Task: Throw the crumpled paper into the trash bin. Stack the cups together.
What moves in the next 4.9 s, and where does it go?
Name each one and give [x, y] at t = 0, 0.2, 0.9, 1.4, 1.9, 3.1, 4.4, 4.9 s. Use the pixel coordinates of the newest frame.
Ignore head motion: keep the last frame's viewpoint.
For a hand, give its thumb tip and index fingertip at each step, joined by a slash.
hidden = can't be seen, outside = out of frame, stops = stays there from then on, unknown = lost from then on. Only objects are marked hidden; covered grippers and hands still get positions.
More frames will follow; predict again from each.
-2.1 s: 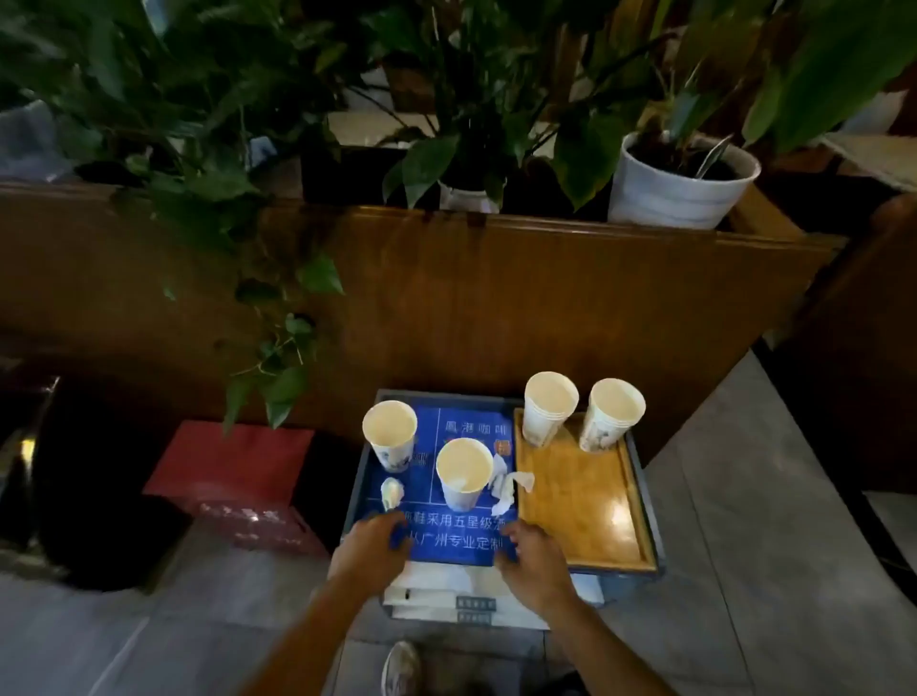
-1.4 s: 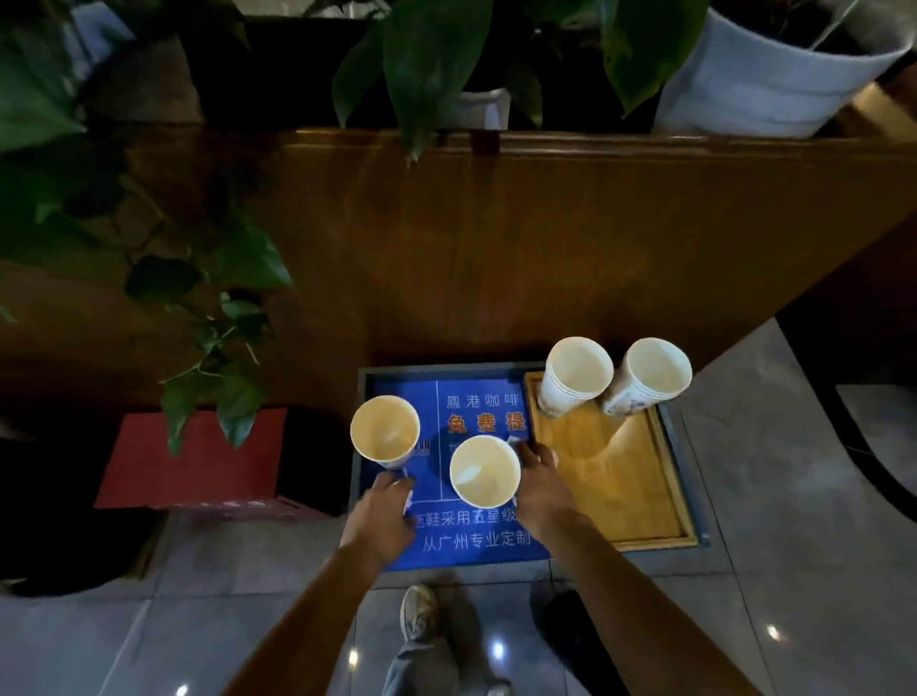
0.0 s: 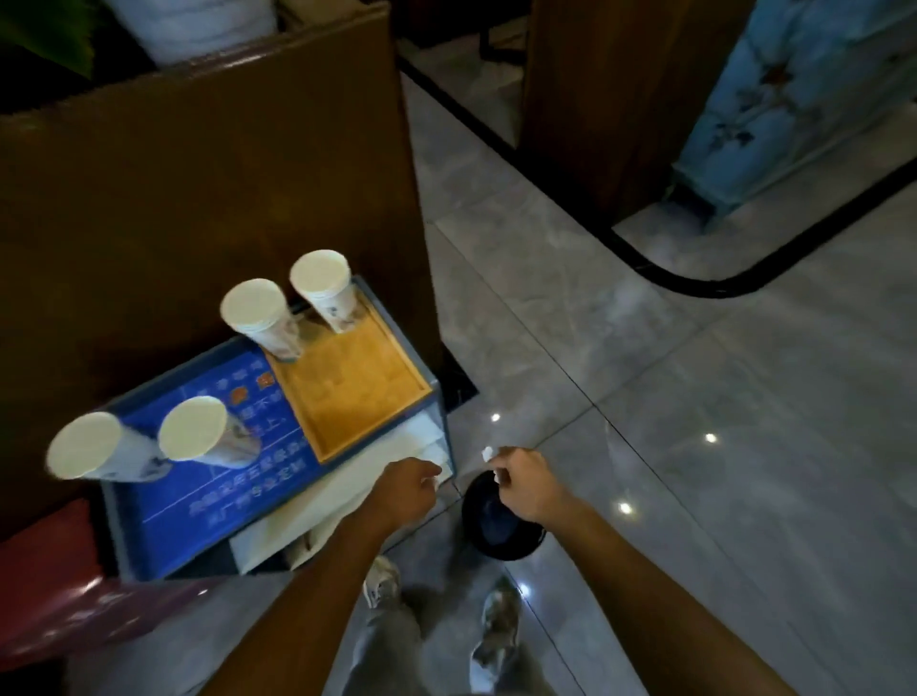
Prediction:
small crumpled paper: [436, 481] [475, 471] [499, 492] [494, 509] [490, 522] [490, 522] hidden hidden
large crumpled paper: [491, 458] [538, 477] [529, 520] [499, 534] [503, 540] [503, 540] hidden hidden
left hand: [432, 479]/[438, 465] [475, 474]/[486, 459] [501, 497]/[505, 490] [492, 522]/[492, 520] [494, 523]/[494, 522] [450, 667]/[444, 653] [285, 579]/[289, 568] [242, 407]/[240, 373]
right hand: [505, 482]/[495, 483] [548, 486]/[534, 466] [527, 514]/[530, 509] [503, 528]/[506, 528] [505, 533]/[504, 536] outside [377, 581]/[392, 589] [311, 411]/[329, 394]

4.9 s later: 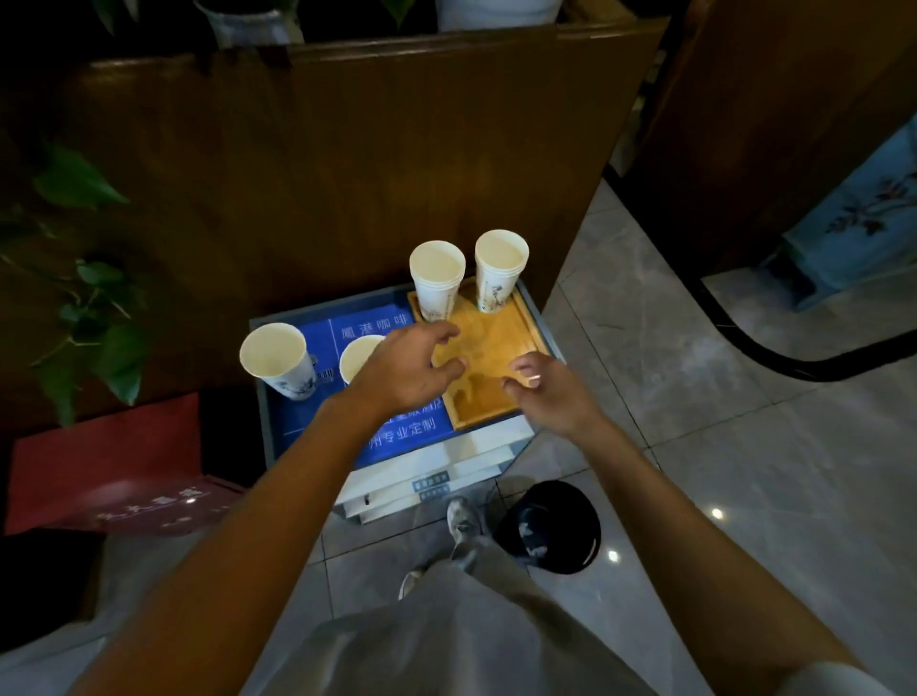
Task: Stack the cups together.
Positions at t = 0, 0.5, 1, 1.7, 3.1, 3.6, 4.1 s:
stack of white paper cups: [437, 278] [437, 278] [451, 274] [446, 264] [238, 339] [268, 381] [288, 394]
stack of white paper cups: [499, 268] [499, 268] [487, 268] [495, 254] [354, 334] [364, 362] [370, 378]
white paper cup: [279, 360] [279, 360] [279, 360] [279, 360] [279, 360] [296, 422] [313, 425]
white paper cup: [361, 359] [361, 359] [361, 359] [361, 359] [361, 359] [366, 397] [384, 415]
left hand: [468, 360]/[458, 327] [462, 289]/[450, 224] [467, 300]/[456, 248] [460, 287]/[449, 235] [246, 373]/[231, 303] [272, 419]/[272, 351] [296, 440]/[295, 369]
right hand: [500, 380]/[510, 369] [496, 269]/[513, 202] [472, 283]/[470, 234] [485, 266]/[487, 215] [328, 350]/[350, 295] [339, 381]/[356, 327] [351, 410]/[359, 344]

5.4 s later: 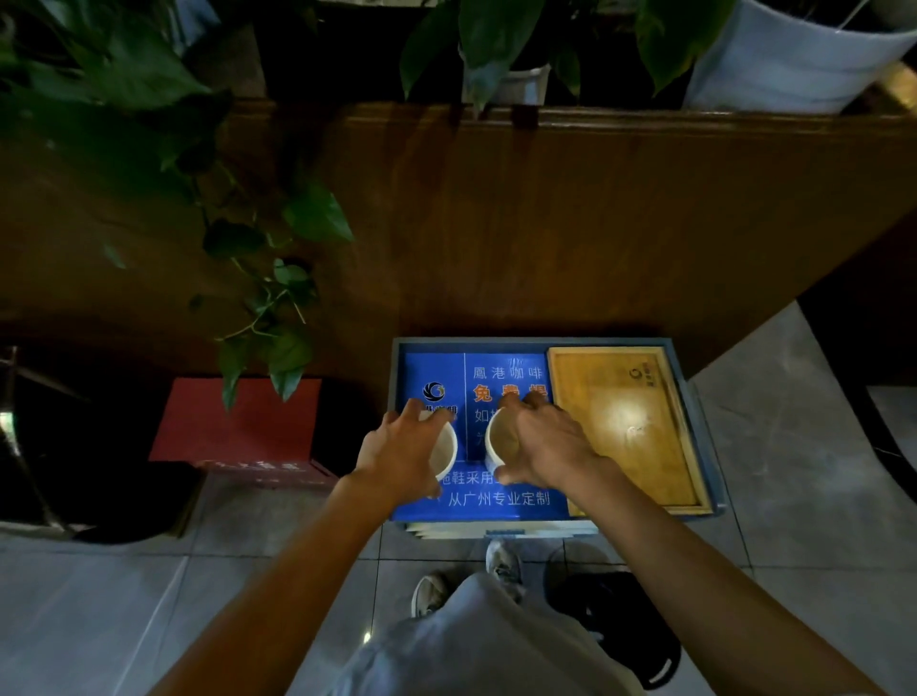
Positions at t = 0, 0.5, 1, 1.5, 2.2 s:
stack of white paper cups: [440, 446] [427, 379] [424, 330] stops
stack of white paper cups: [500, 441] [485, 375] [465, 327] stops
white paper cup: [443, 468] [433, 400] hidden hidden [419, 365]
white paper cup: [494, 464] [474, 397] hidden hidden [469, 368]
left hand: [440, 497]/[450, 415] [430, 420]/[433, 353] [430, 369]/[428, 306] [437, 364]/[434, 282] [422, 357]/[431, 300]
right hand: [497, 483]/[503, 401] [475, 414]/[492, 346] [458, 363]/[473, 308] [444, 360]/[469, 287] [457, 357]/[463, 298]

